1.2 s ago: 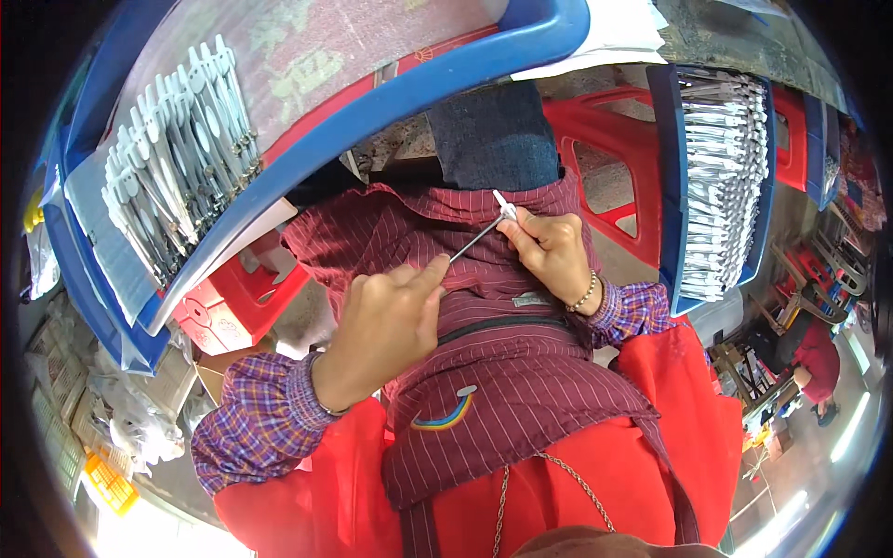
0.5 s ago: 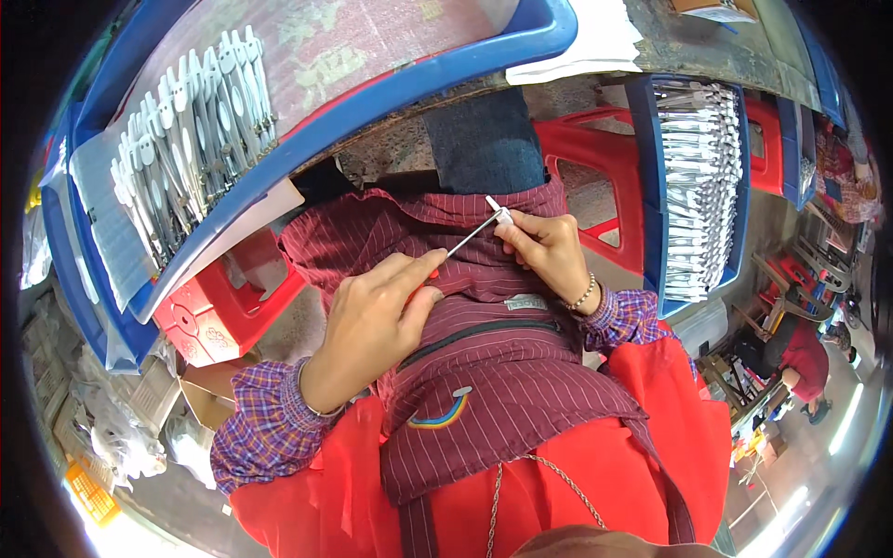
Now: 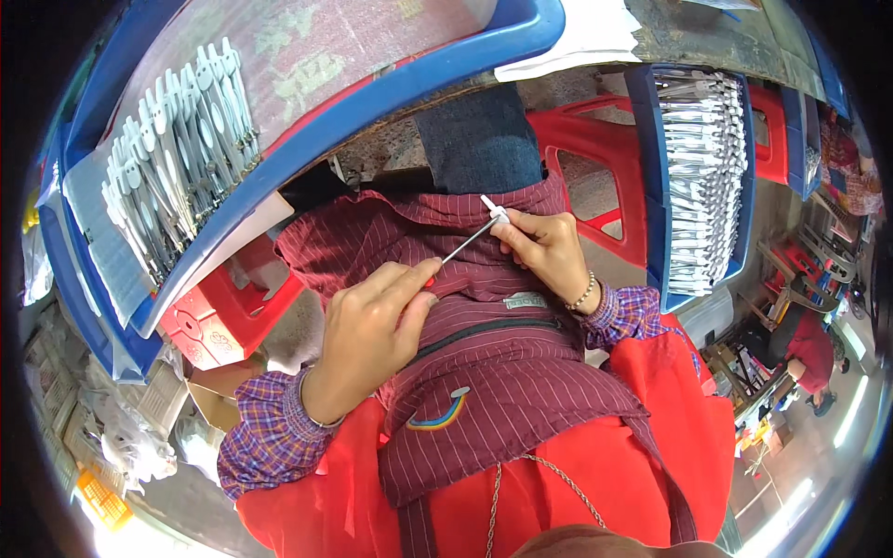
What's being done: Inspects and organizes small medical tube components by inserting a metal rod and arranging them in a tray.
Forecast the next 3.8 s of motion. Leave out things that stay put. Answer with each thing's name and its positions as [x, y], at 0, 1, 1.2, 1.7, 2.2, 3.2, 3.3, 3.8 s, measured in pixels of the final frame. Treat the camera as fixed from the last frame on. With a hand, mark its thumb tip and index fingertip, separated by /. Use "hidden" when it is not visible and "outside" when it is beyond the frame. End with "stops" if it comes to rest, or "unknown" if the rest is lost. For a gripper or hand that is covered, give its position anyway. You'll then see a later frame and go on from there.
slim metal component with white plastic tip: [508, 225] [502, 225] [503, 226] [506, 220] [668, 210] [676, 172] [676, 171] hidden
left hand: [426, 298]/[434, 264] [431, 280]/[438, 258] [431, 287]/[440, 262] [428, 285]/[431, 252] [421, 283]/[429, 257] [440, 288]/[446, 263] [439, 288]/[445, 263] [448, 281]/[452, 259]
right hand: [499, 227]/[495, 218] [490, 227]/[503, 235] [492, 226]/[502, 233] [498, 229]/[498, 219] [673, 197]/[670, 179] [687, 165]/[676, 171] [687, 164]/[676, 170] [695, 173]/[683, 176]

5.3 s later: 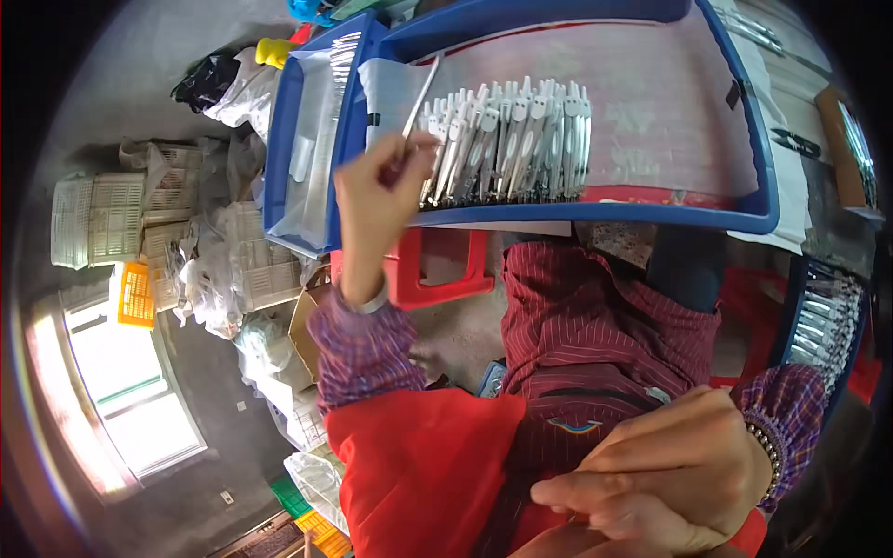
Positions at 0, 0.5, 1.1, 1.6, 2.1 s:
red-handled screwdriver with thin metal shaft: [412, 121] [423, 91] [272, 122] [665, 268] [652, 318]
slim metal component with white plastic tip: hidden hidden [340, 153] [663, 329] [689, 349]
left hand: [433, 153]/[438, 144] [418, 112]/[416, 115] [305, 129]/[305, 129] [662, 306]/[664, 299] [624, 332]/[646, 310]
right hand: [603, 533]/[566, 501] [650, 361]/[653, 351] [656, 359]/[653, 344] [660, 352]/[665, 310] [685, 334]/[677, 329]

